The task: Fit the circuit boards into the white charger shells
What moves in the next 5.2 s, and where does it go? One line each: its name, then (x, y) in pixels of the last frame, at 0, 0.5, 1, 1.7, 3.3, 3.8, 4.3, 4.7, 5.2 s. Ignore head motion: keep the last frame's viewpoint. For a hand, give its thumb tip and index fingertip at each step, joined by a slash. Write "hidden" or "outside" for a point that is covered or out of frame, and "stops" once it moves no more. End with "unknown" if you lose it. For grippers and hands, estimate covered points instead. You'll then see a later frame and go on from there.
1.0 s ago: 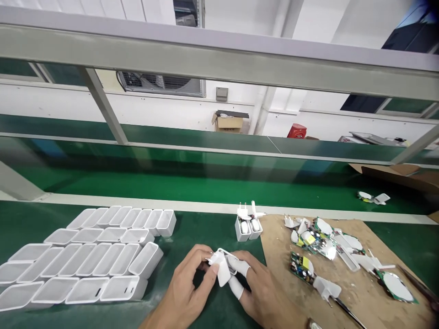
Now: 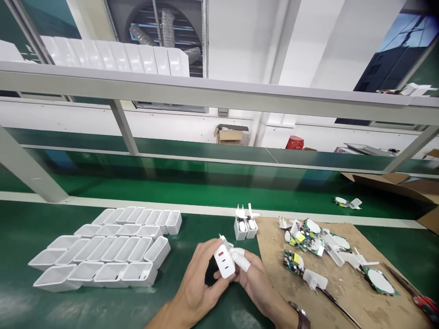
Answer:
white charger shell with board and plug fitted: (224, 260) (219, 228) (230, 225) stops
empty white charger shell: (157, 251) (157, 251) (157, 251) (215, 254) hidden hidden (210, 261) (210, 257) (210, 250)
circuit board with yellow transformer and plug cap: (295, 263) (295, 263) (295, 263) (292, 260) hidden (230, 272) (230, 272) (230, 282) (230, 272)
circuit board with white pad and plug cap: (344, 202) (344, 202) (344, 202) (344, 202) (288, 193) (306, 193) (370, 272) (377, 277) (377, 277)
left hand: (224, 269)/(223, 243) (223, 237)/(223, 220) (180, 224)/(179, 222) (213, 257)/(217, 255) unknown
right hand: (232, 252)/(222, 252) (230, 278)/(221, 267) (234, 286)/(222, 280) (299, 266)/(291, 245) (293, 203)/(290, 195) (305, 199)/(307, 194) (348, 244)/(337, 225) (240, 307)/(233, 274) (249, 273)/(231, 252)

